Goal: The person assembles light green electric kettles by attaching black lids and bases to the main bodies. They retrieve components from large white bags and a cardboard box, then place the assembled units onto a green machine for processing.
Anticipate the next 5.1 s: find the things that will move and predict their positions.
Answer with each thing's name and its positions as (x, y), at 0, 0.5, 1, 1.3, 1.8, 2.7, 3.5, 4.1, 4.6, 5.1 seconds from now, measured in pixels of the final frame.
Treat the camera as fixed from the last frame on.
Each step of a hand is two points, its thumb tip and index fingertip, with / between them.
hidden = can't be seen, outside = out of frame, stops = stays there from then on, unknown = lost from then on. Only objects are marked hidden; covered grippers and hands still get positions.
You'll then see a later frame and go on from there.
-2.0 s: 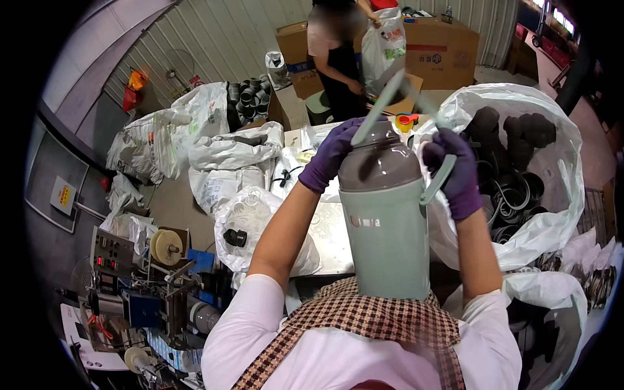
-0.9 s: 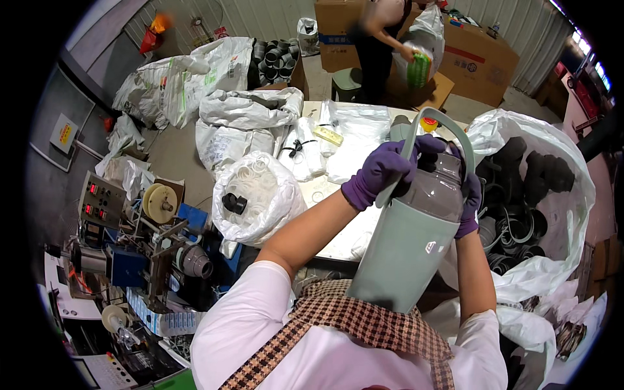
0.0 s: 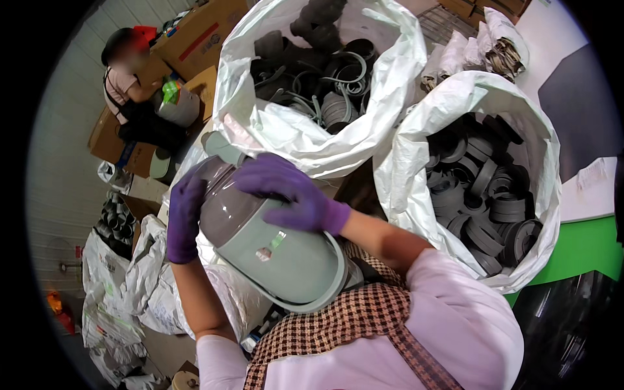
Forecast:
light green kettle with gray top: (273, 239) (347, 186) (250, 224) (235, 265) (159, 316) (140, 250) (165, 302) stops
curved green carrying handle: (330, 295) (339, 234) (236, 243) (248, 256) (207, 287) (193, 234) hidden hidden hidden hidden
round dark gray kettle base: hidden hidden (446, 164) (92, 247) (128, 289) (185, 248) (179, 289) stops
green sliding machine door: hidden hidden hidden hidden hidden hidden hidden outside outside (576, 258)
left hand: (202, 178)/(213, 169) (225, 158)/(236, 160) (209, 294)/(209, 280) (205, 325)/(195, 316) (199, 350)/(195, 343) (254, 327)/(245, 322) unknown
right hand: (265, 218)/(244, 185) (478, 176)/(474, 170) (465, 177)/(455, 141) (305, 151)/(297, 113) (227, 239)/(225, 227) (199, 230)/(202, 234) (355, 273)/(354, 269) (327, 296)/(321, 288) (356, 368)/(353, 370) outside

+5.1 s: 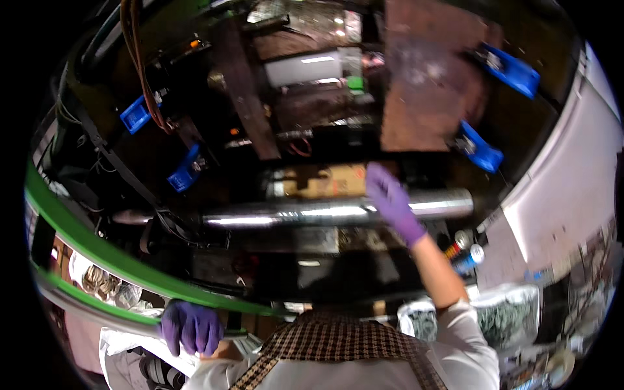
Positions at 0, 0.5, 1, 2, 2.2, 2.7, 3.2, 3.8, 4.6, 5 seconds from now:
green sliding machine door: (127, 273) (104, 287) (167, 258) (538, 253) (542, 341) stops
light green kettle body: (307, 70) (321, 68) (380, 266) outside outside hidden outside outside outside hidden
cross-shaped green plastic sprue: hidden hidden (468, 225) outside outside outside hidden hidden hidden hidden
left hand: (156, 330)/(176, 351) (151, 353)/(183, 367) (223, 344)/(263, 366) (583, 235)/(578, 218) (558, 350)/(568, 340) outside unknown
right hand: (368, 190)/(371, 170) (354, 52)/(353, 54) (437, 257)/(445, 258) outside outside outside unknown

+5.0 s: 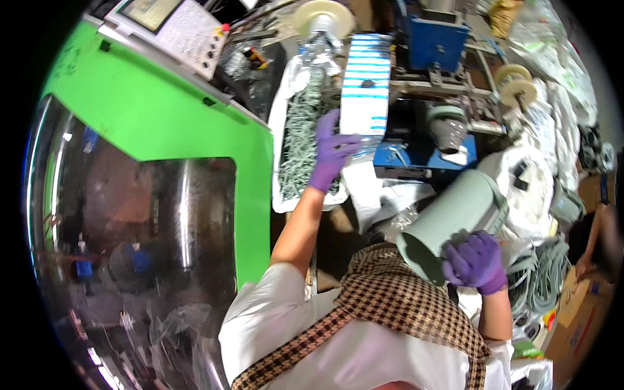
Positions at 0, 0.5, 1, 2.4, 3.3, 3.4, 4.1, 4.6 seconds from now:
light green kettle body: (450, 226) (420, 228) (472, 308) outside (504, 278) (501, 271) (501, 259) (514, 289)
small blue and white sticker: (363, 151) (446, 182) (485, 247) hidden hidden hidden hidden hidden
gray dome-shaped kettle lid: hidden hidden hidden outside (529, 164) (534, 165) (524, 203) (537, 245)
left hand: (355, 144)/(355, 135) (447, 173)/(446, 170) (465, 215)/(466, 196) outside (559, 131)/(556, 119) (564, 118)/(560, 111) (536, 172)/(531, 159) (553, 212)/(555, 198)
right hand: (447, 255)/(453, 247) (384, 283)/(390, 278) (395, 310)/(400, 303) (456, 386)/(470, 385) (545, 262)/(539, 246) (546, 255)/(538, 239) (519, 235)/(522, 206) (557, 222)/(545, 186)

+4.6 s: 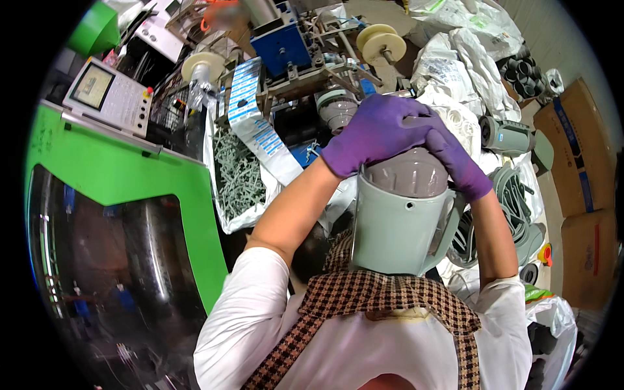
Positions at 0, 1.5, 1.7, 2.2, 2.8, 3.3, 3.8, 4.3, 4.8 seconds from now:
light green kettle body: (400, 226) (269, 195) (281, 176) (340, 112) (339, 101) stops
gray dome-shaped kettle lid: (405, 168) (245, 245) (268, 228) (347, 139) (342, 116) stops
light green kettle with gray top: (338, 109) (345, 114) (354, 147) (378, 211) (435, 214) (374, 178) (406, 207) (449, 223) (418, 232)
curved green carrying handle: hidden hidden hidden hidden hidden (473, 226) (566, 175) (520, 104) (516, 119)
left hand: (426, 128)/(429, 115) (259, 268)/(249, 243) (270, 239)/(250, 219) (342, 154)/(336, 131) (421, 247)/(448, 217) (396, 68)/(398, 69) (432, 112)/(432, 115) (457, 93)/(485, 128) (416, 208)/(460, 183)
right hand: (430, 134)/(410, 111) (356, 135)/(366, 115) (384, 181)/(378, 175) (407, 238)/(409, 209) (423, 232)/(429, 199) (459, 225)/(471, 226) (525, 222)/(526, 210) (510, 165)/(509, 156) (502, 215)/(499, 193)

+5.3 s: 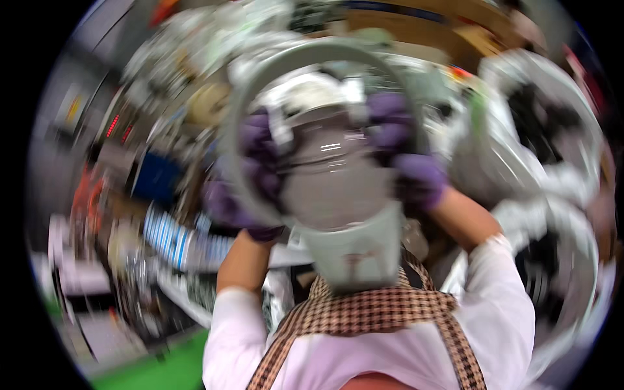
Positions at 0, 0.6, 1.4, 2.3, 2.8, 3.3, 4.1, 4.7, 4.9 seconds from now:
green sliding machine door: (161, 370) (161, 370) (161, 370) (161, 370) (161, 370) (161, 370) (161, 370) outside outside
light green kettle with gray top: (346, 210) (393, 217) (355, 167) (350, 169) (372, 98) (435, 50) (410, 67) hidden hidden
curved green carrying handle: (317, 51) (411, 273) (361, 160) (371, 171) (417, 72) (435, 82) hidden hidden hidden
round dark gray kettle base: hidden (538, 283) (493, 282) (431, 121) (434, 79) (435, 94) hidden hidden hidden
left hand: (252, 179)/(260, 155) (404, 147)/(418, 138) (309, 232)/(309, 216) (284, 224)/(280, 211) (310, 137)/(309, 116) (399, 102)/(401, 103) (159, 371)/(153, 383) (111, 351)/(111, 347) (110, 351)/(117, 355)
right hand: (378, 196)/(376, 184) (527, 278)/(532, 273) (516, 277)/(513, 257) (447, 140)/(437, 125) (440, 76)/(430, 76) (434, 84)/(438, 83) (436, 164)/(433, 168) (384, 225)/(386, 223) (365, 227)/(362, 221)

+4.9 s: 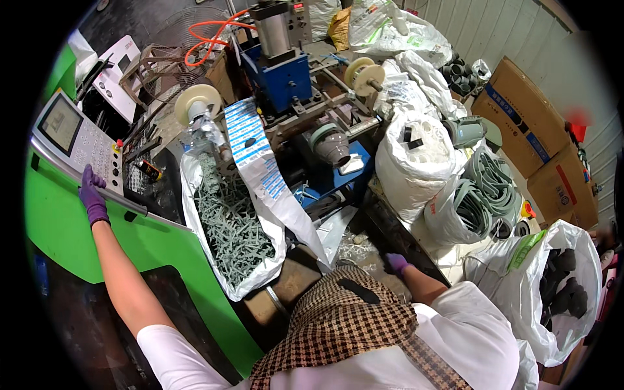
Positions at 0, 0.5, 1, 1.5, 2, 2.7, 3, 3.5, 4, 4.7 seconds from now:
green sliding machine door: (102, 273) (117, 345) hidden hidden hidden hidden hidden hidden (91, 332) (94, 260)
light green kettle body: hidden hidden hidden hidden hidden outside (104, 385) hidden (220, 260) (288, 220)
left hand: (87, 166)/(91, 176) (80, 231)/(84, 224) outside unknown
right hand: (382, 266)/(384, 260) (409, 263)/(411, 261) (348, 225)/(347, 227) (331, 260)/(327, 260) (200, 354)/(199, 356) (100, 368)/(99, 357) (96, 360)/(96, 356) (161, 324)/(154, 320) (308, 256)/(303, 249) (328, 280)/(322, 272)

